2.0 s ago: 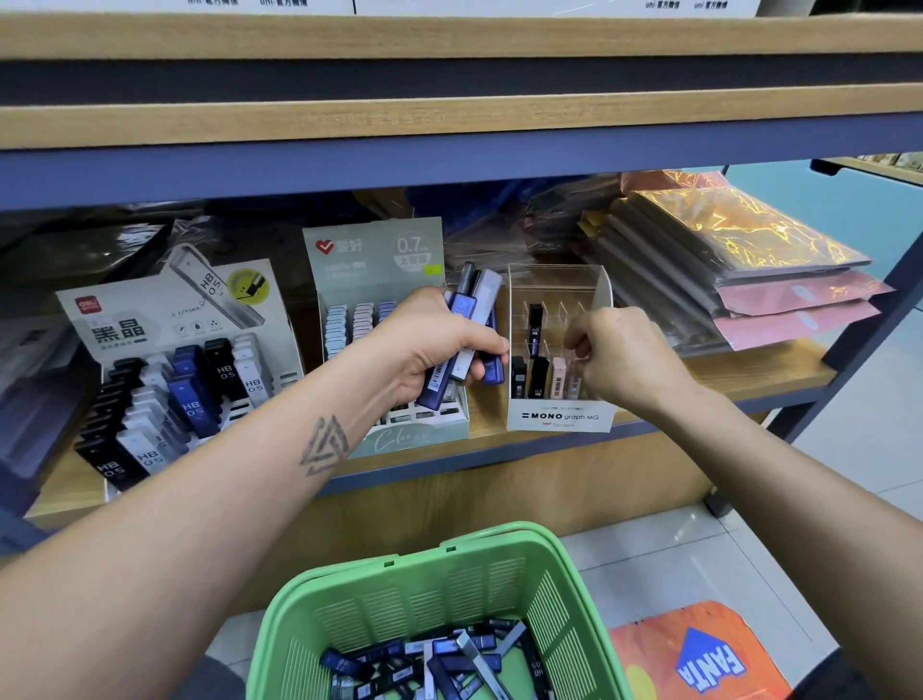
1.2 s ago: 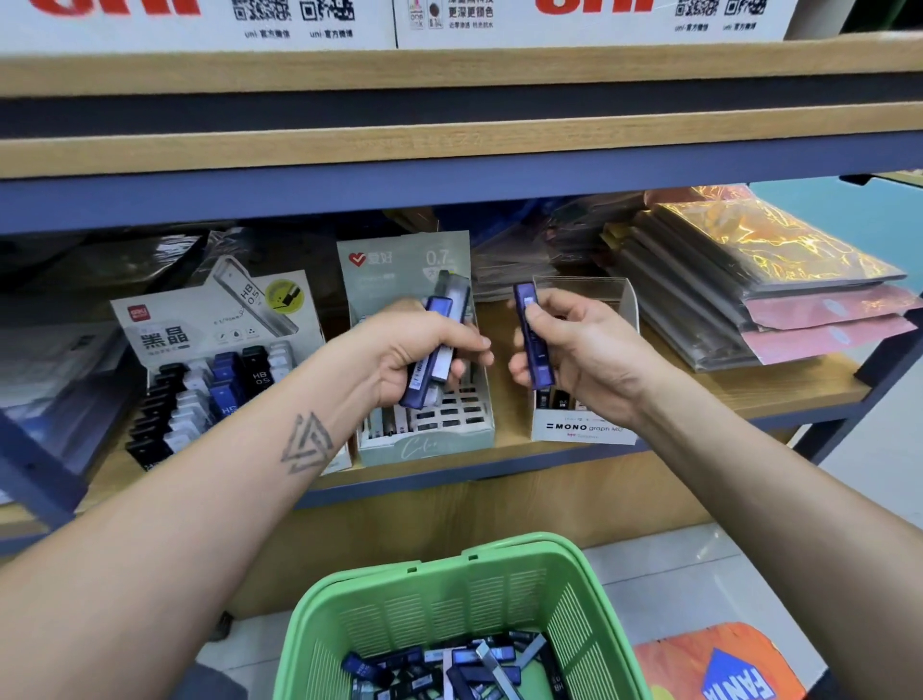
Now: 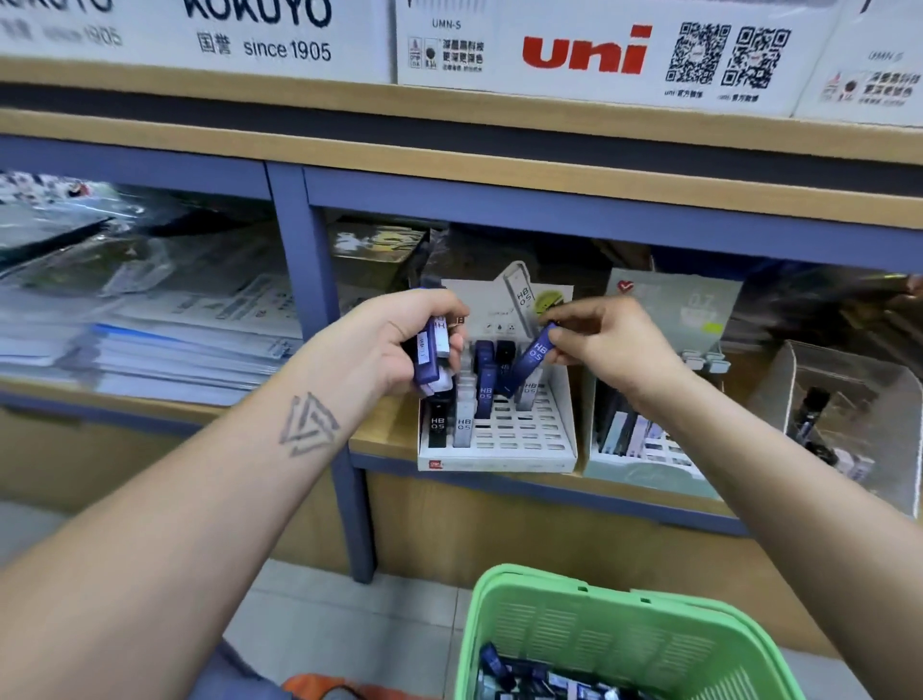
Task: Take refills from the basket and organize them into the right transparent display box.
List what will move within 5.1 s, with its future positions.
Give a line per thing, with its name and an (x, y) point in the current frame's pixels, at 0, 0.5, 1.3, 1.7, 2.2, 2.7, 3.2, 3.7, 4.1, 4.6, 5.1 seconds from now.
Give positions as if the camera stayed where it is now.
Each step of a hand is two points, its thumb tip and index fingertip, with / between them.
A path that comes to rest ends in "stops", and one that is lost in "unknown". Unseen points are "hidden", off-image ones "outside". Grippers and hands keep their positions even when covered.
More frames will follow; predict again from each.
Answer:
first bunch of lead refill cases: (433, 351) (427, 362) (459, 362) (479, 363) (481, 366) (471, 368) (467, 370) (447, 355) (453, 357) (451, 360) (456, 366)
blue HB refill case: (528, 361) (485, 395) hidden hidden hidden hidden (481, 407) stops
grey HB refill case: hidden hidden (483, 331) (522, 320) (550, 380) (525, 393) stops
black HB refill case: hidden hidden (468, 376) (489, 359) (492, 360) (492, 347) (496, 337) (538, 300) (520, 360) (504, 378) hidden
blue HB refill case: (425, 351) (412, 360) (448, 365) (471, 364) (471, 363) (461, 368) (459, 369) (440, 349) (449, 352) (448, 354) (455, 365)
left hand: (470, 321)/(464, 325) (454, 341)/(458, 339) (506, 340)/(505, 344) (510, 331)/(520, 349) (493, 349)/(502, 343) (493, 351)/(511, 350) (496, 345)/(507, 338) (486, 301)/(463, 322) (494, 306)/(470, 329) (481, 304)/(467, 331) (484, 278)/(488, 325)
right hand: (553, 335)/(541, 319) (494, 375)/(488, 371) (475, 376)/(477, 347) (532, 349)/(528, 347) (559, 367)/(556, 352) (539, 373)/(526, 367) (526, 337)/(521, 345) (558, 299)/(542, 290) (522, 345)/(519, 326) (520, 356)/(500, 349) (461, 349)/(474, 350)

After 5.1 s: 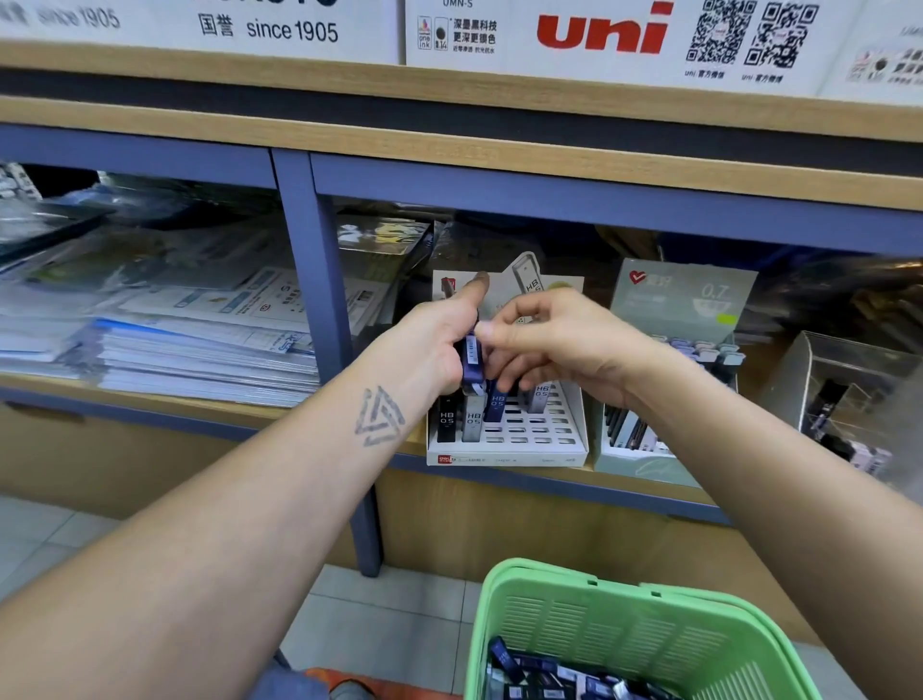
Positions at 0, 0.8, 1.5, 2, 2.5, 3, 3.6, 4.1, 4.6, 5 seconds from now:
first bunch of lead refill cases: (472, 358) (475, 334) (470, 344) (463, 349) (480, 361) (491, 355) (503, 349) (497, 358) stops
blue HB refill case: (472, 357) (523, 327) (507, 382) (500, 400) (500, 413) stops
grey HB refill case: hidden hidden hidden hidden (504, 361) (551, 364) (550, 315) (567, 388) (545, 395) (545, 395)
left hand: (501, 267)/(504, 316) (523, 328)/(512, 318) (475, 324)/(486, 318) (479, 331)/(486, 323) (507, 344)/(525, 334) (532, 330)/(537, 333) (543, 325)/(544, 323) (523, 332)/(530, 327) (514, 333)/(522, 326) (517, 323)/(527, 324)
right hand: (480, 339)/(492, 341) (528, 344)/(534, 315) (518, 364)/(517, 354) (511, 379)/(504, 380) (510, 322)/(500, 314) (545, 309)/(546, 321) (577, 334)/(565, 316) (570, 371)/(558, 356) (558, 368)/(542, 361) (558, 358)/(543, 359)

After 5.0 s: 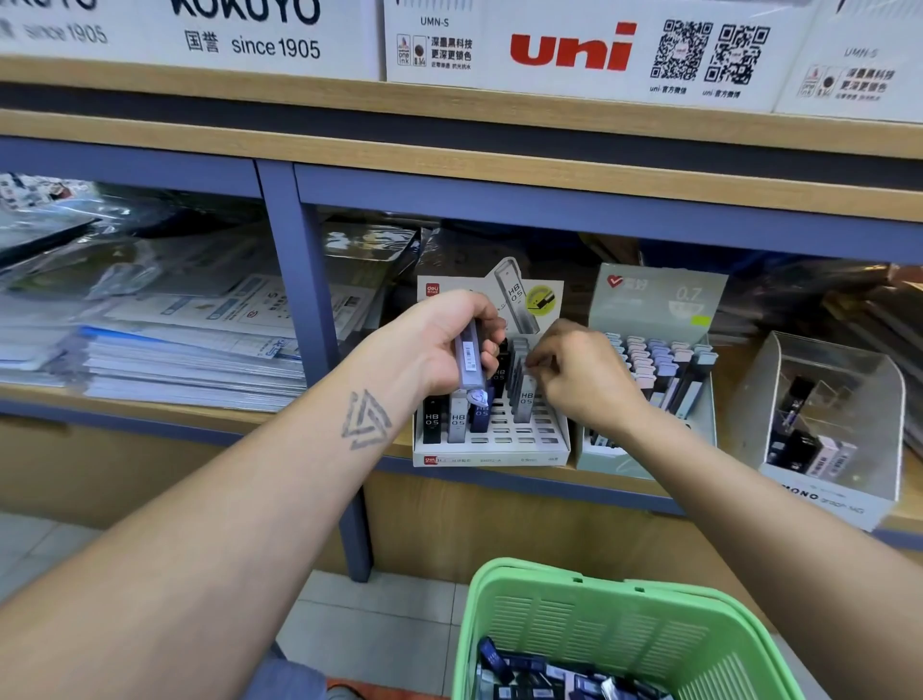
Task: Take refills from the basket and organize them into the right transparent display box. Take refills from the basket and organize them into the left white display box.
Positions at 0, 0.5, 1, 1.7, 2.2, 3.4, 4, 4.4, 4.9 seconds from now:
first bunch of lead refill cases: (470, 359) (476, 349) (458, 330) hidden hidden hidden hidden hidden hidden
grey HB refill case: (469, 355) (475, 349) (498, 345) (528, 397) (525, 404) hidden hidden hidden (490, 383)
clear refill case with lilac cap: hidden hidden (458, 327) (484, 355) (492, 351) (652, 389) (642, 404) stops
left hand: (496, 326)/(505, 327) (496, 309)/(501, 312) (494, 309)/(492, 304) (492, 327)/(508, 337) (505, 327)/(510, 328) (661, 365)/(671, 360) (651, 357)/(666, 357) (651, 353)/(668, 350) (565, 637)/(591, 609)
right hand: (537, 360)/(523, 361) (477, 373)/(484, 349) (504, 362)/(502, 347) (536, 379)/(536, 375) (535, 381)/(530, 375) (689, 366)/(698, 350) (681, 380)/(681, 369) (716, 399)/(708, 378) (672, 695)/(645, 680)

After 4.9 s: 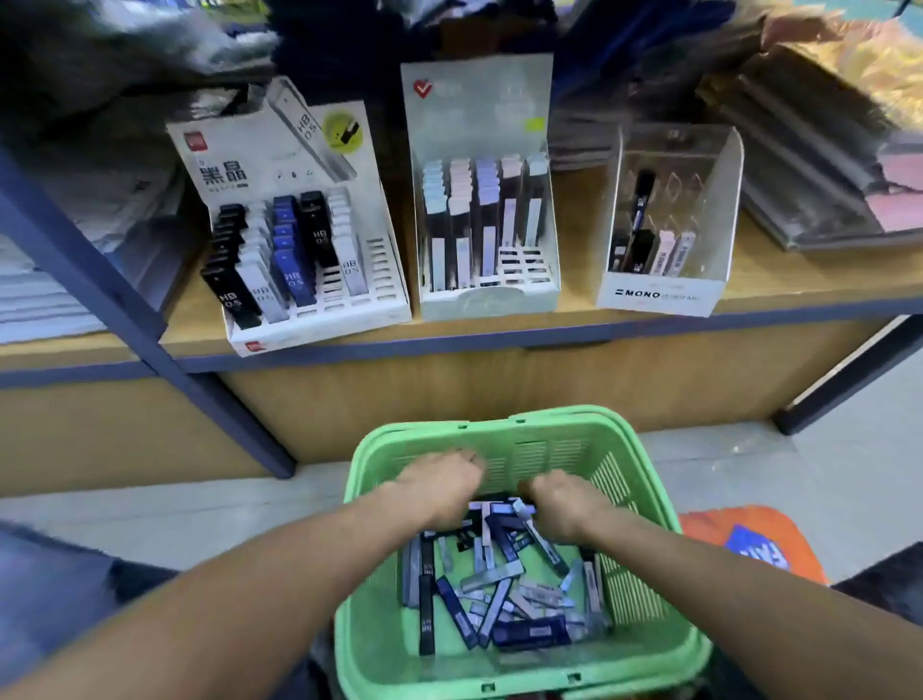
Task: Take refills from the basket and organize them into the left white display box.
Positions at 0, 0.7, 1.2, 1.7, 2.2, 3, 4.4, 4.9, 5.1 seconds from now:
second bunch of lead refill cases: hidden hidden hidden (483, 572) (485, 594) (473, 563) (448, 553) (451, 536) (448, 530)
left hand: (445, 488)/(474, 459) (431, 575)/(430, 557) (457, 560)/(428, 549) (484, 541)/(473, 564) (511, 552)/(482, 570) (495, 572)/(485, 549) (469, 537)/(461, 533) (479, 532)/(460, 524) (478, 534)/(461, 526)
right hand: (551, 509)/(532, 504) (539, 548)/(532, 511) (520, 556)/(524, 524) (500, 569)/(513, 569) (501, 602)/(490, 582) (504, 529)/(496, 496) (506, 569)/(496, 551) (473, 596)/(474, 591) (491, 593)/(482, 585)

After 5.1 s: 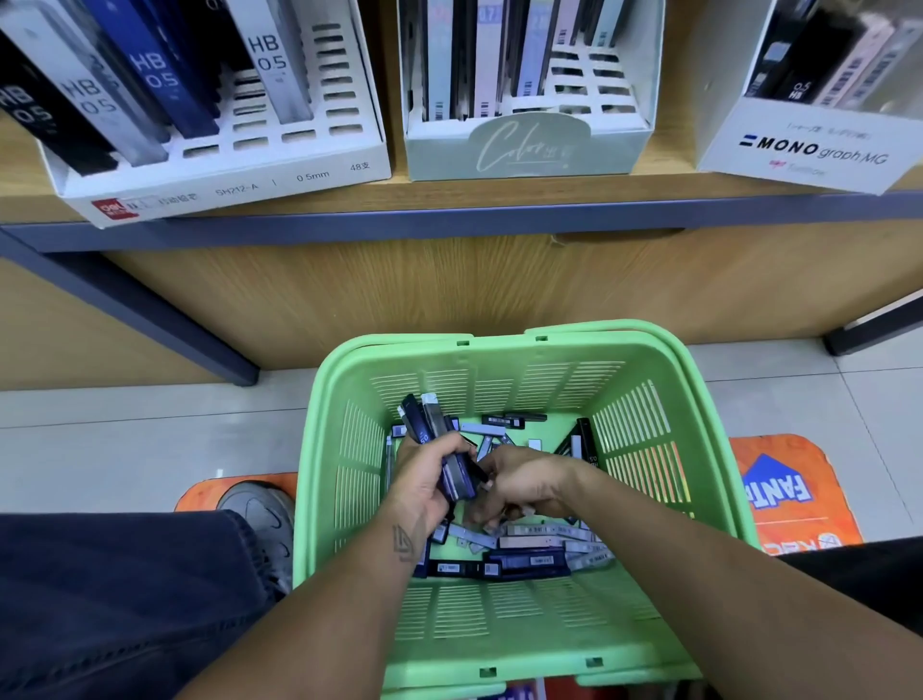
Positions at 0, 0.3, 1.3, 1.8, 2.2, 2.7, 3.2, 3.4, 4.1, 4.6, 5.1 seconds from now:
second bunch of lead refill cases: (440, 446) (451, 467) outside outside outside outside outside outside outside outside outside
small pink refill case: hidden (521, 448) outside outside (920, 43) outside hidden hidden hidden hidden hidden
blue HB refill case: hidden hidden (667, 76) (749, 64) (741, 76) (760, 72) outside outside outside outside outside
left hand: (477, 454)/(455, 439) (497, 480)/(468, 458) outside outside outside outside outside outside outside outside outside
right hand: (488, 519)/(478, 506) (526, 460)/(511, 443) outside outside outside outside outside outside outside outside outside

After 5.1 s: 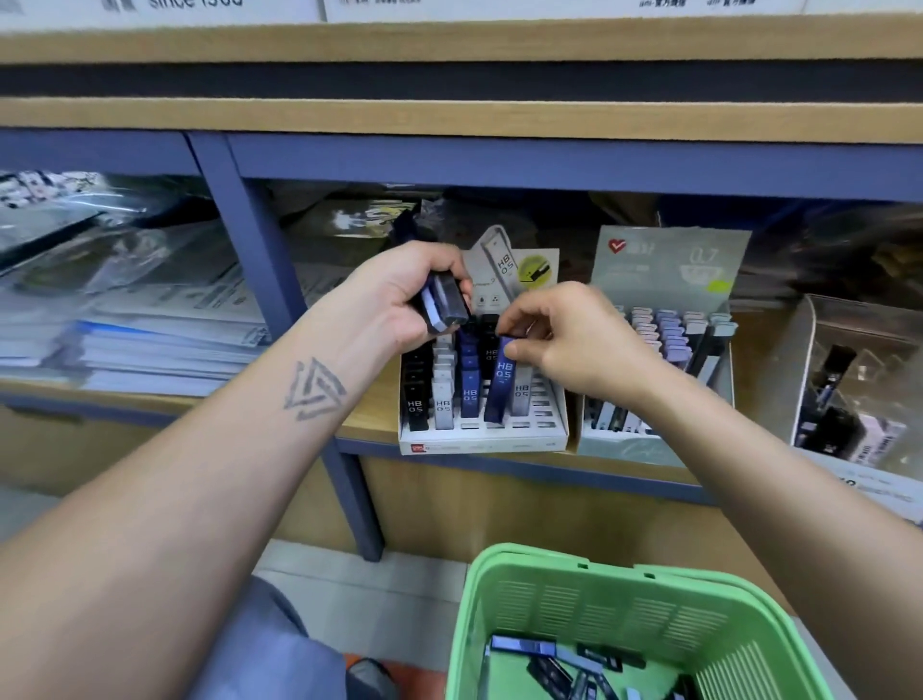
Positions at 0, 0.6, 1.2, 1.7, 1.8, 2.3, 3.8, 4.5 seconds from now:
second bunch of lead refill cases: (437, 293) (417, 301) (429, 293) (452, 296) (449, 293) (526, 302) (771, 352) (778, 369)
blue HB refill case: (502, 380) (466, 397) (467, 398) (463, 406) stops
small black refill case: hidden hidden hidden (493, 316) (502, 301) (607, 316) (834, 387) hidden
left hand: (462, 287)/(463, 275) (440, 298)/(439, 288) (453, 287)/(448, 278) (480, 290)/(485, 276) (480, 286)/(485, 276) (573, 297)/(568, 295) (835, 342)/(816, 356) (865, 354)/(829, 374)
right hand: (505, 348)/(497, 336) (471, 371)/(466, 371) (486, 368)/(461, 369) (502, 333)/(489, 304) (523, 323)/(511, 297) (635, 332)/(633, 315) (859, 371)/(853, 349) (814, 335)/(799, 325)

